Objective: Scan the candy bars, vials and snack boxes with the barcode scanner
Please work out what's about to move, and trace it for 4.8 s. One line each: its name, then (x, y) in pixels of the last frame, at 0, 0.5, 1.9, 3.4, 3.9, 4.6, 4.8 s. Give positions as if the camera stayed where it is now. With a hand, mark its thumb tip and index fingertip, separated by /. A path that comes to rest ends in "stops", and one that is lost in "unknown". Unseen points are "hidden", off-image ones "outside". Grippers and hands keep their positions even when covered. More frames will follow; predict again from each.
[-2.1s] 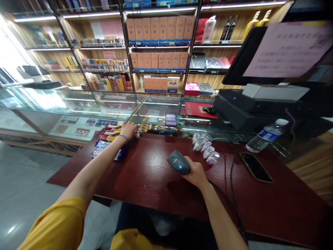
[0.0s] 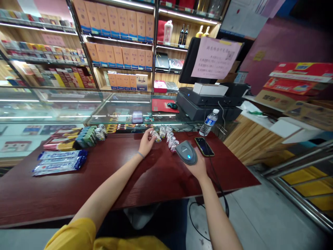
gray handheld barcode scanner: (186, 153) (159, 149) (144, 160) (147, 158) (176, 152) (184, 152) (181, 151)
small silver-green candy packet: (156, 136) (123, 142) (102, 139) (98, 138) stops
left hand: (156, 136)/(153, 130) (118, 139)/(120, 132) (103, 137)/(102, 134) (98, 140)/(99, 132) (147, 138)/(148, 131) (162, 136)/(164, 130) (159, 136)/(159, 131)
right hand: (184, 159)/(187, 150) (158, 155)/(160, 146) (149, 165)/(146, 156) (152, 164)/(149, 153) (177, 159)/(176, 148) (184, 159)/(184, 150) (181, 158)/(182, 149)

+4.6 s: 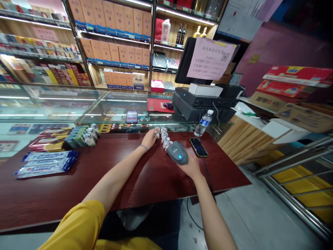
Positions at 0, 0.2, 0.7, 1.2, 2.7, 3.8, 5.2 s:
gray handheld barcode scanner: (177, 153) (175, 152) (153, 148) (132, 163) (135, 162) (162, 159) (163, 152)
small silver-green candy packet: (157, 133) (153, 134) (119, 142) (104, 145) (85, 144) stops
small silver-purple candy packet: (166, 147) (166, 147) (166, 147) (166, 147) (166, 147) (166, 147) (129, 145)
left hand: (157, 136)/(159, 131) (154, 136)/(154, 131) (114, 139)/(114, 132) (101, 139)/(105, 135) (88, 145)/(85, 140) (129, 141)/(127, 135) (127, 141)/(127, 134)
right hand: (178, 160)/(178, 151) (174, 159)/(175, 149) (151, 155)/(154, 146) (138, 169)/(134, 157) (140, 167)/(136, 157) (163, 165)/(163, 153) (162, 159)/(165, 149)

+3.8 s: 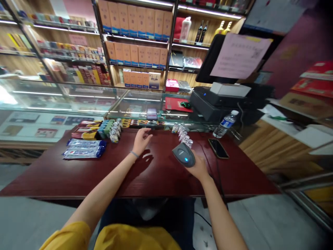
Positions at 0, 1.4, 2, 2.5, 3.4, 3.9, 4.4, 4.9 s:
gray handheld barcode scanner: (184, 156) (185, 149) (157, 154) (157, 155) (160, 154) (160, 153) (172, 147) (203, 155)
small silver-purple candy packet: (188, 143) (152, 139) (135, 139) (135, 139) (127, 124) (125, 124) stops
left hand: (152, 135)/(151, 130) (151, 135)/(150, 129) (133, 133)/(136, 131) (134, 133)/(135, 129) (127, 124)/(129, 123) (125, 123)/(126, 121) (153, 126)/(155, 123) (186, 143)/(188, 133)
right hand: (185, 161)/(185, 150) (184, 156)/(186, 146) (161, 159)/(159, 148) (162, 160)/(159, 150) (164, 159)/(162, 149) (164, 158)/(162, 149) (173, 154)/(174, 145) (203, 161)/(206, 152)

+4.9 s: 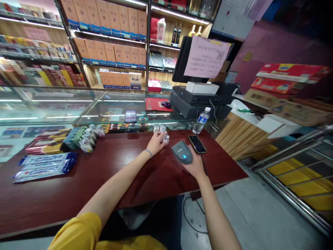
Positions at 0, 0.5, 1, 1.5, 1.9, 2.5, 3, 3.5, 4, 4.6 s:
gray handheld barcode scanner: (182, 153) (181, 153) (158, 147) (136, 157) (135, 162) (139, 159) (139, 159) (139, 159) (152, 151) (181, 151)
small silver-purple candy packet: (166, 140) (164, 144) (123, 143) (110, 145) (110, 144) (103, 134) (99, 133) stops
left hand: (166, 143)/(167, 133) (165, 145)/(165, 139) (121, 139)/(121, 134) (108, 138)/(113, 135) (108, 138)/(113, 135) (106, 133)/(105, 127) (100, 134)/(102, 132) (97, 134)/(100, 129) (130, 131)/(131, 125) (165, 140)/(165, 130)
right hand: (182, 159)/(184, 150) (181, 158)/(183, 150) (157, 153)/(160, 144) (141, 163)/(137, 151) (141, 166)/(137, 158) (144, 164)/(141, 155) (144, 164)/(141, 155) (144, 163)/(141, 155) (153, 156)/(153, 147) (182, 157)/(184, 148)

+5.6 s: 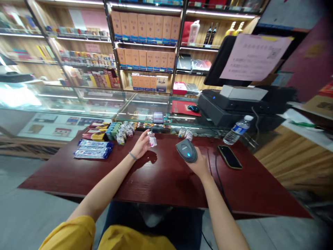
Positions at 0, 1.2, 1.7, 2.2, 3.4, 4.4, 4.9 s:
gray handheld barcode scanner: (187, 151) (159, 160) (162, 158) (162, 158) (167, 154) (214, 160) (206, 158)
small silver-purple candy packet: (152, 140) (136, 140) (132, 132) (130, 134) (132, 131) (130, 134) (130, 134)
small silver-purple candy packet: (189, 136) (189, 136) (189, 136) (189, 136) (189, 136) (190, 137) (181, 139)
left hand: (149, 137)/(149, 130) (134, 136)/(136, 132) (135, 134)/(135, 128) (130, 135)/(132, 131) (136, 133)/(137, 126) (191, 140)/(193, 131) (180, 137)/(179, 132)
right hand: (185, 157)/(189, 148) (163, 167)/(160, 155) (166, 165)/(164, 154) (165, 164)/(164, 154) (170, 161)/(169, 151) (213, 166)/(217, 156) (206, 164)/(209, 155)

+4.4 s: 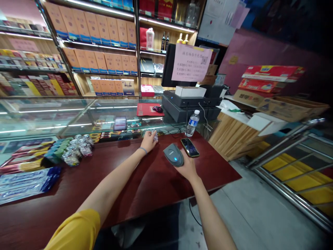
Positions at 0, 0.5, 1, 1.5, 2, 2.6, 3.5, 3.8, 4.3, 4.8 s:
gray handheld barcode scanner: (174, 156) (168, 155) (136, 156) (121, 178) (122, 175) (124, 172) (134, 163) (153, 153) (168, 150) (160, 149)
small silver-purple candy packet: (155, 138) (144, 143) (99, 158) (92, 159) (93, 158) (83, 154) (83, 149) (83, 157) stops
left hand: (157, 141)/(157, 132) (143, 141)/(142, 136) (98, 151)/(100, 148) (89, 151)/(94, 149) (89, 151)/(92, 146) (85, 152)/(82, 149) (89, 150)/(85, 143) (122, 142)/(121, 133) (147, 137)/(148, 129) (148, 137)/(149, 133)
right hand: (174, 161)/(176, 152) (168, 162)/(170, 152) (138, 163)/(138, 152) (127, 181)/(122, 171) (128, 179)/(124, 169) (130, 177)/(126, 167) (138, 168)/(136, 159) (154, 159)/(155, 150) (168, 156)/(169, 149) (161, 155)/(162, 148)

